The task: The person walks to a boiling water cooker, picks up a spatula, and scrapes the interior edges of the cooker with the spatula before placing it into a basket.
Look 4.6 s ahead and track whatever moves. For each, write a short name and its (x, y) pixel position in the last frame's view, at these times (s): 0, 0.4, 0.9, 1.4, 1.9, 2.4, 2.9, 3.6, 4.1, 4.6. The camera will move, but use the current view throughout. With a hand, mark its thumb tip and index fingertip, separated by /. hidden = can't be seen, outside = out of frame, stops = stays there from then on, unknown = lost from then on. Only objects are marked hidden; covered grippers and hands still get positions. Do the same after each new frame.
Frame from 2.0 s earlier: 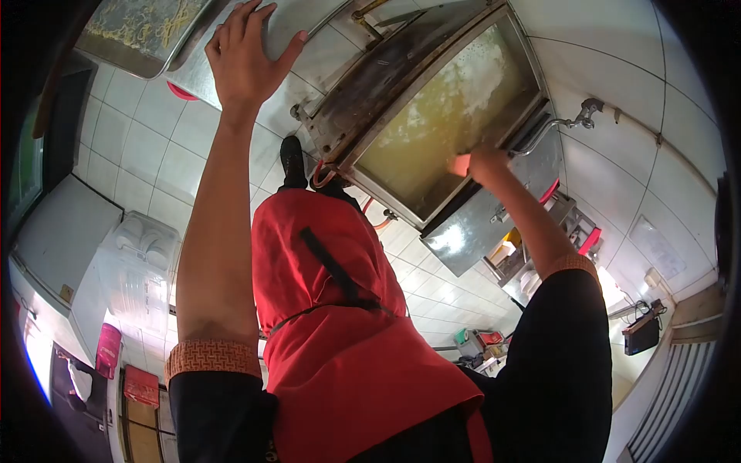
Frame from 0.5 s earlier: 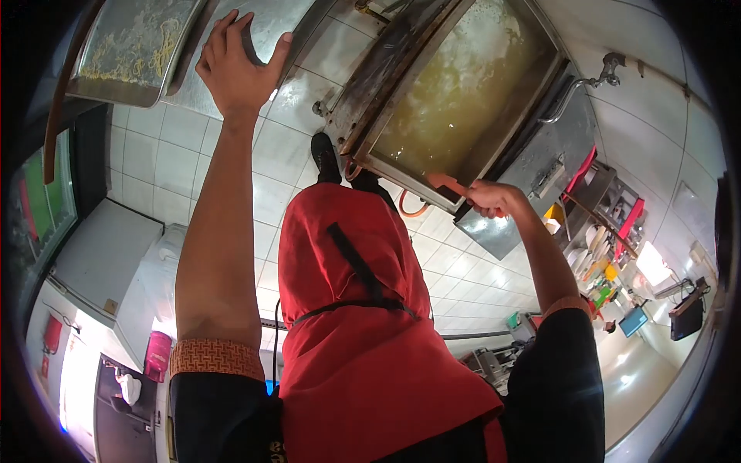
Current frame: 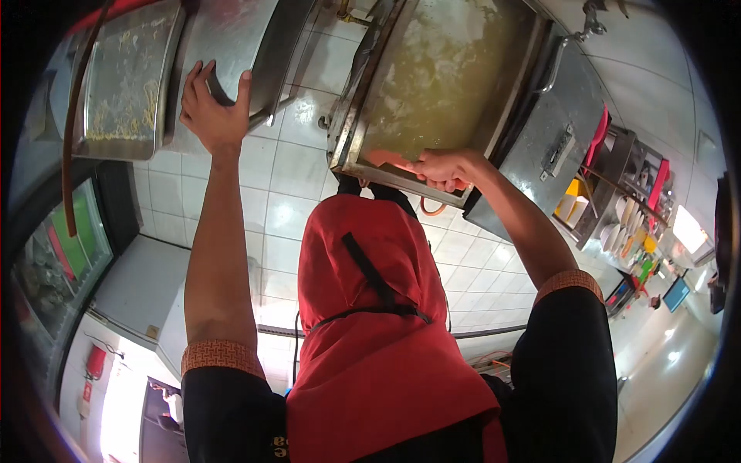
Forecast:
salmon-pink plastic spatula: (398, 162) (426, 187) (604, 246) (492, 206) (541, 225) (488, 217) (462, 206) outside (396, 124) (419, 85)
left hand: (251, 74)/(213, 62) (252, 72)/(219, 62) (237, 70)/(205, 57) (250, 88)/(213, 75) (231, 124)/(208, 96) (236, 107)/(215, 80) (253, 103)/(222, 85) (268, 90)/(220, 67) stops
right hand: (407, 165)/(426, 178) (456, 205)/(467, 225) (590, 261)/(582, 263) (483, 219)/(483, 216) (528, 239)/(527, 230) (467, 256)/(462, 231) (463, 265)/(465, 244) (430, 23)/(431, 25) (393, 149)/(389, 169) (411, 115)/(408, 128)

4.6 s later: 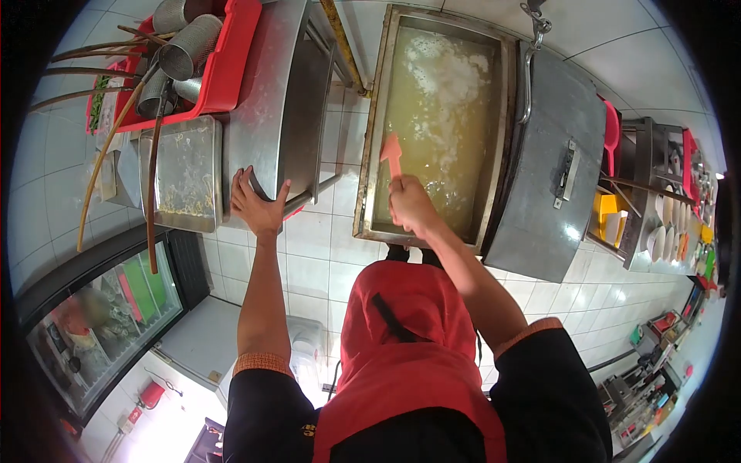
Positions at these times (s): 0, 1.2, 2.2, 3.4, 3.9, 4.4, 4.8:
salmon-pink plastic spatula: (394, 157) (426, 203) (396, 169) (401, 184) (390, 191) (391, 181) (392, 165)
right hand: (393, 183)/(392, 195) (427, 234)/(430, 238) (391, 202)/(387, 214) (406, 204)/(399, 219) (390, 217)/(390, 230) (386, 211)/(386, 220) (389, 196)/(387, 209)

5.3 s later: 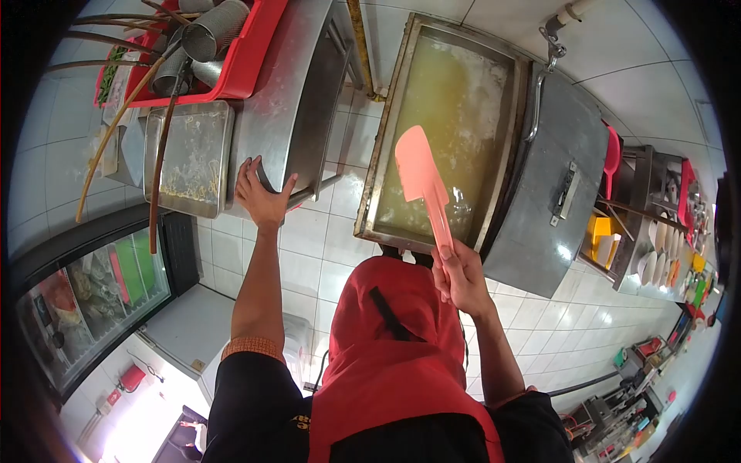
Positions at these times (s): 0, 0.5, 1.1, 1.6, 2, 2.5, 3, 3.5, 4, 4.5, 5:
salmon-pink plastic spatula: (431, 189) (429, 193) (419, 207) (407, 220) (378, 231) (395, 314) (387, 416) (358, 445) (366, 440) (366, 418) (375, 410)
left hand: (295, 176)/(259, 158) (294, 176)/(258, 158) (294, 175)/(258, 159) (294, 175)/(258, 159) (293, 175)/(256, 159) (281, 181)/(253, 168) outside outside outside outside outside/(208, 459)
right hand: (446, 245)/(437, 265) (445, 257)/(433, 275) (452, 276)/(444, 301) (441, 297)/(433, 319) (397, 320)/(395, 313) (412, 396)/(418, 382) (392, 453)/(402, 445) outside/(389, 458) outside/(393, 452) (384, 459)/(398, 441) (390, 449)/(402, 438)

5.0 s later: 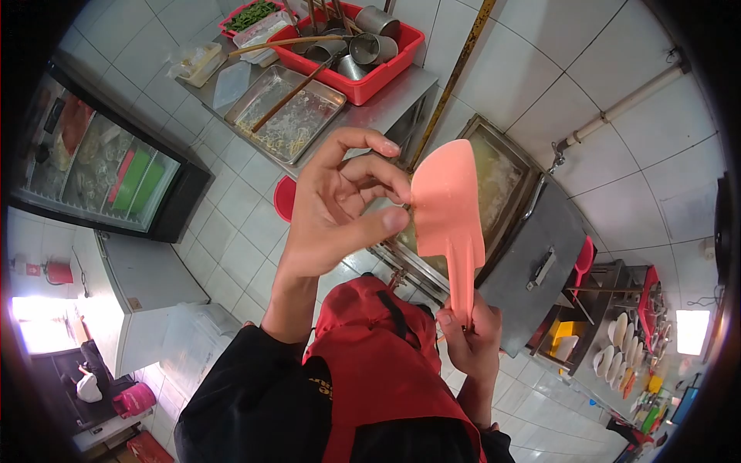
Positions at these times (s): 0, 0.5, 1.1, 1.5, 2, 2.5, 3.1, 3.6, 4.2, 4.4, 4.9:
salmon-pink plastic spatula: (456, 231) (462, 212) (459, 218) (459, 242) (475, 217) (506, 186) (516, 173) (513, 172) (518, 160) (505, 148) (490, 139)
left hand: (401, 209)/(388, 142) (403, 174)/(384, 124) (420, 182)/(402, 117) (360, 146)/(348, 132) (358, 162)/(345, 133) (357, 160)/(345, 134) unknown
right hand: (440, 310)/(447, 307) (460, 279)/(479, 262) (455, 287)/(478, 269) (473, 270)/(475, 276) (491, 220)/(490, 223) (523, 180)/(524, 183) (532, 167)/(533, 169) (530, 171)/(531, 173) (534, 160)/(536, 161) (524, 151)/(525, 150) (509, 140)/(509, 138)

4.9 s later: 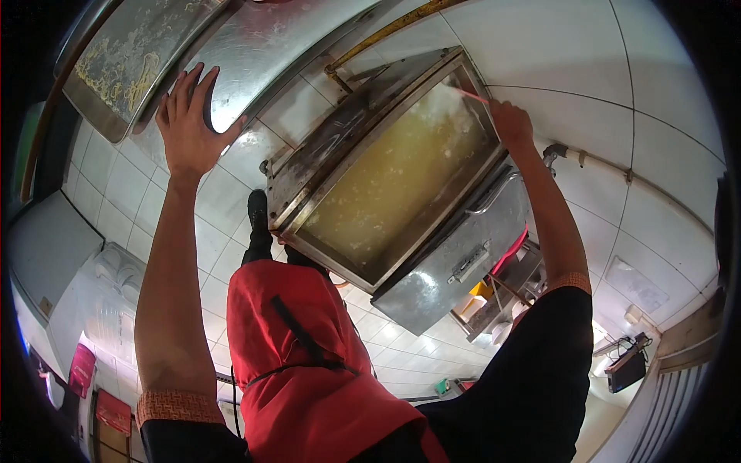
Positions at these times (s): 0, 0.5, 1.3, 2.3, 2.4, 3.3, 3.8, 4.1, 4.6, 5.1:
salmon-pink plastic spatula: (470, 95) (493, 135) (478, 104) (482, 119) (486, 118) (491, 131) (492, 138) (491, 143) (463, 179) (416, 236)
right hand: (498, 111)/(498, 108) (517, 149)/(518, 148) (505, 122)/(506, 123) (508, 135)/(510, 136) (513, 135)/(515, 136) (516, 146)/(518, 147) (513, 155)/(513, 156) (512, 159)/(509, 155) (490, 185)/(491, 190) (440, 253)/(446, 270)

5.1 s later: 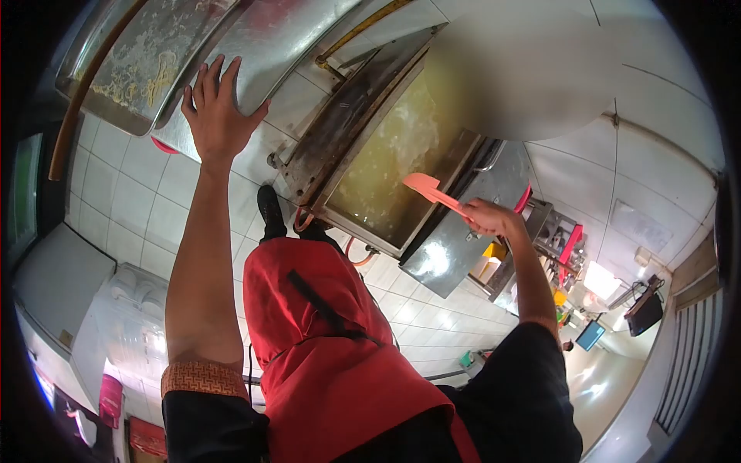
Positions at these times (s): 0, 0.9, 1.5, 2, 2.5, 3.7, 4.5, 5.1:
salmon-pink plastic spatula: (435, 193) (451, 206) (492, 289) (432, 264) (503, 297) (490, 105) (480, 118) (464, 136)
left hand: (262, 100)/(240, 58) (283, 102)/(261, 61) (243, 169)/(222, 138) (247, 264)/(229, 240) (284, 121)/(274, 82) (259, 105)/(254, 65) stops
right hand: (459, 206)/(467, 221) (450, 249)/(441, 256) (481, 309)/(475, 308) (420, 274)/(416, 274) (483, 305)/(487, 301) (510, 115)/(508, 113) (494, 119)/(495, 119) (482, 140)/(481, 142)

